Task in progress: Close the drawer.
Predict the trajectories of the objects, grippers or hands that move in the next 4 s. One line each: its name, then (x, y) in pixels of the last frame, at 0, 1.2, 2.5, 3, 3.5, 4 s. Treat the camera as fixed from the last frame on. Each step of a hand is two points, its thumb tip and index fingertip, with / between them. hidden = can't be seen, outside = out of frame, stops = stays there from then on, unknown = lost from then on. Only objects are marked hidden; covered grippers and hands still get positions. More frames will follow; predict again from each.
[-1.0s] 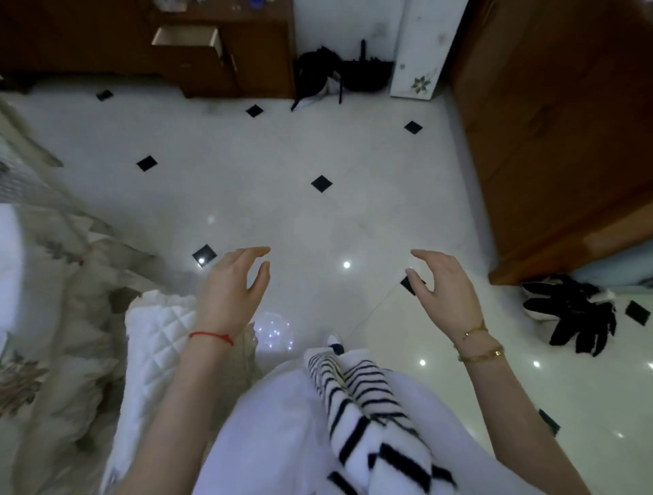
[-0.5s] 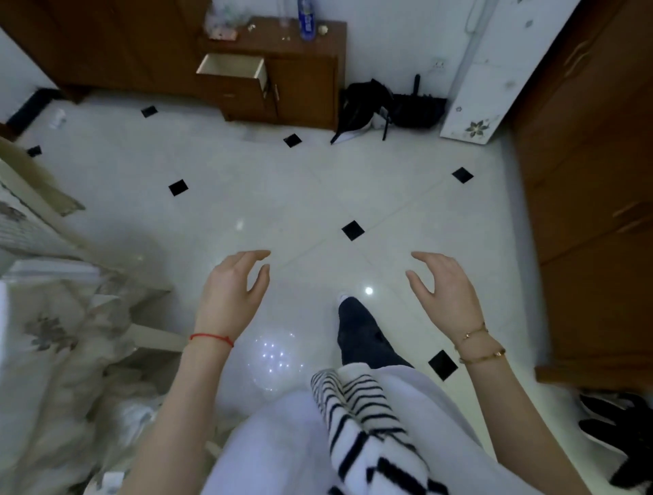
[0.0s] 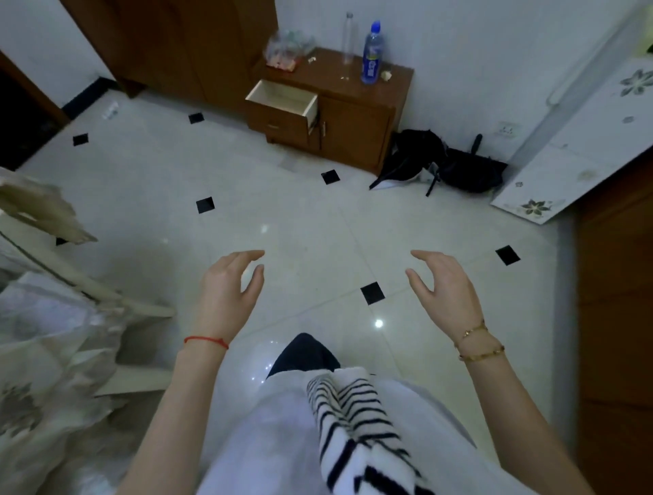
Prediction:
left hand: (256, 269)/(258, 257) (207, 12)/(209, 10) (234, 39)/(237, 39) (255, 106)/(256, 99) (262, 97)/(262, 93) (270, 84)/(269, 72)
right hand: (411, 273)/(415, 257) (294, 33)/(297, 28) (280, 66)/(285, 63) (286, 114)/(293, 108) (295, 108)/(299, 101) (303, 95)/(309, 83)

